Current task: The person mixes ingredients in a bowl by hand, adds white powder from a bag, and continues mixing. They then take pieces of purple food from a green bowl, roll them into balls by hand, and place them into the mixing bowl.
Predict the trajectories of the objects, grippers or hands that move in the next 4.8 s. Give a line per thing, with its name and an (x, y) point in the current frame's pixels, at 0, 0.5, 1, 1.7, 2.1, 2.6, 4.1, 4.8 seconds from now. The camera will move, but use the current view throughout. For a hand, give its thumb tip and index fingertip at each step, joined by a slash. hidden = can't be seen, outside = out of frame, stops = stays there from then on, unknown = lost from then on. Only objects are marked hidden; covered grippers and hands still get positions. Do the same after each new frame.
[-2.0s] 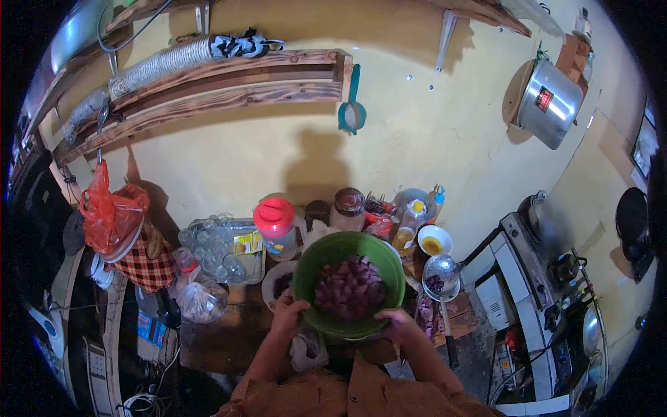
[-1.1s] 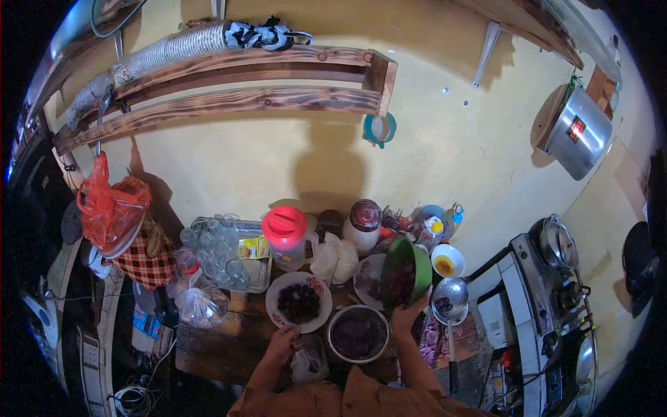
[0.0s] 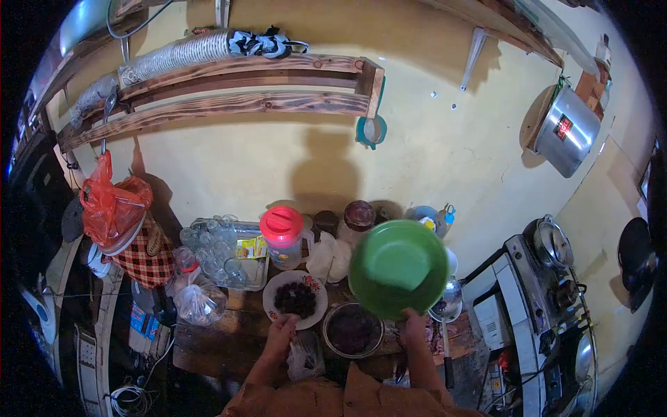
green plastic bowl: (399, 269) (258, 328) (250, 341) (250, 347) stops
left hand: (296, 320)/(298, 321) (220, 341)/(221, 334) (216, 342)/(210, 352) (328, 299)/(352, 288) (327, 302)/(364, 302) (330, 309)/(354, 299) (346, 324)/(342, 308) (355, 335)/(353, 328)
right hand: (404, 311)/(409, 302) (352, 337)/(349, 326) (377, 330)/(372, 327) (338, 336)/(350, 296) (349, 326)/(363, 288) (332, 334)/(350, 292) (360, 329)/(364, 306) (362, 334)/(366, 321)

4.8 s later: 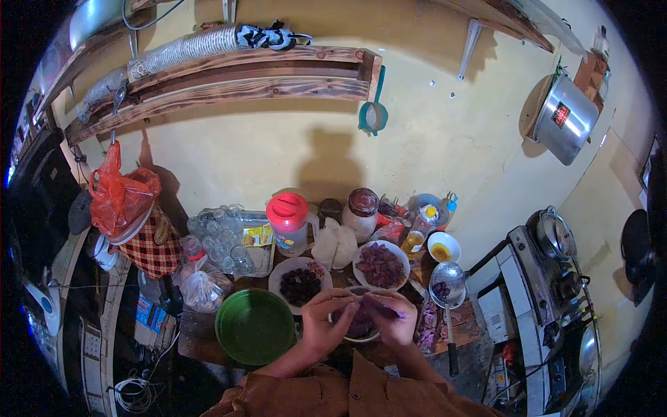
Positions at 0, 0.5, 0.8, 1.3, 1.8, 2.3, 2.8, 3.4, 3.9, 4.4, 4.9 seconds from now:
small lump of purple dough: (357, 294) (358, 296) (357, 298) (358, 300) (356, 309) (359, 309) (363, 311) (363, 306) (364, 306) (365, 308) (369, 313)
left hand: (358, 309)/(357, 301) (354, 304)/(353, 299) (351, 303)/(350, 295) (354, 311)/(354, 300) (355, 310)/(356, 301) (356, 319)/(358, 306) (357, 315)/(339, 282) (355, 307)/(324, 278) stops

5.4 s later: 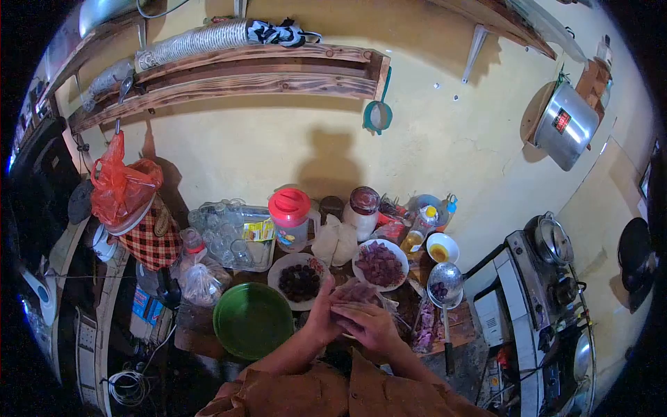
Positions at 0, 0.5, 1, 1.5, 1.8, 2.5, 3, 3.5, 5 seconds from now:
left hand: (331, 278)/(360, 282) (331, 281)/(339, 280) (353, 300)/(350, 283) (359, 308)/(358, 295) (354, 303)/(354, 296) (356, 307)/(356, 301) (332, 280)/(352, 277) (320, 279)/(357, 277) (313, 268)/(370, 266)
right hand: (346, 321)/(343, 309) (380, 299)/(380, 292) (369, 305)/(367, 293) (369, 307)/(366, 293) (367, 310)/(367, 297) (366, 311)/(368, 297) (356, 309)/(358, 298) (313, 330)/(318, 281) (309, 274)/(356, 245)

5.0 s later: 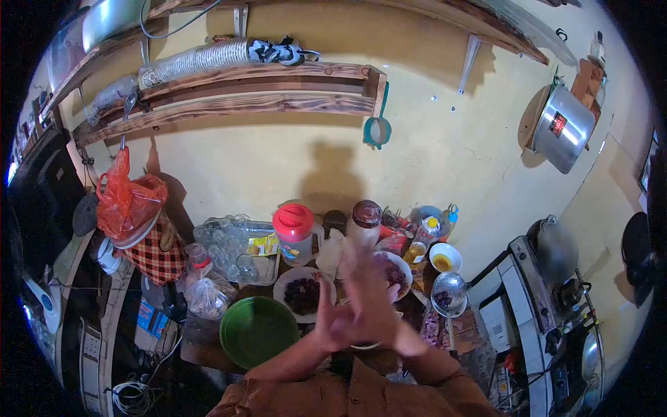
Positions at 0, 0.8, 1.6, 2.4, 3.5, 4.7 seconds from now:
left hand: (317, 280)/(373, 277) (296, 270)/(368, 268) (328, 278)/(377, 272) (330, 292)/(364, 276) (299, 277)/(365, 276) (301, 280)/(361, 273)
right hand: (314, 287)/(359, 257) (310, 378)/(288, 318) (309, 325)/(306, 268) (327, 358)/(316, 293) (331, 341)/(338, 271) (312, 351)/(312, 278)

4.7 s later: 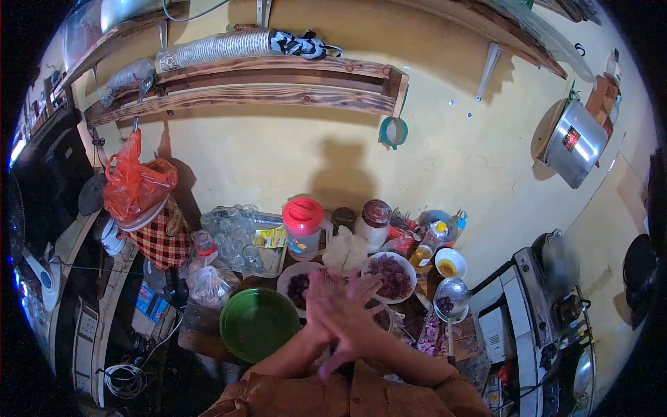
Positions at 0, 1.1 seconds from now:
left hand: (309, 274)/(370, 272) (299, 294)/(349, 271)
right hand: (316, 347)/(321, 273) (339, 366)/(346, 277)

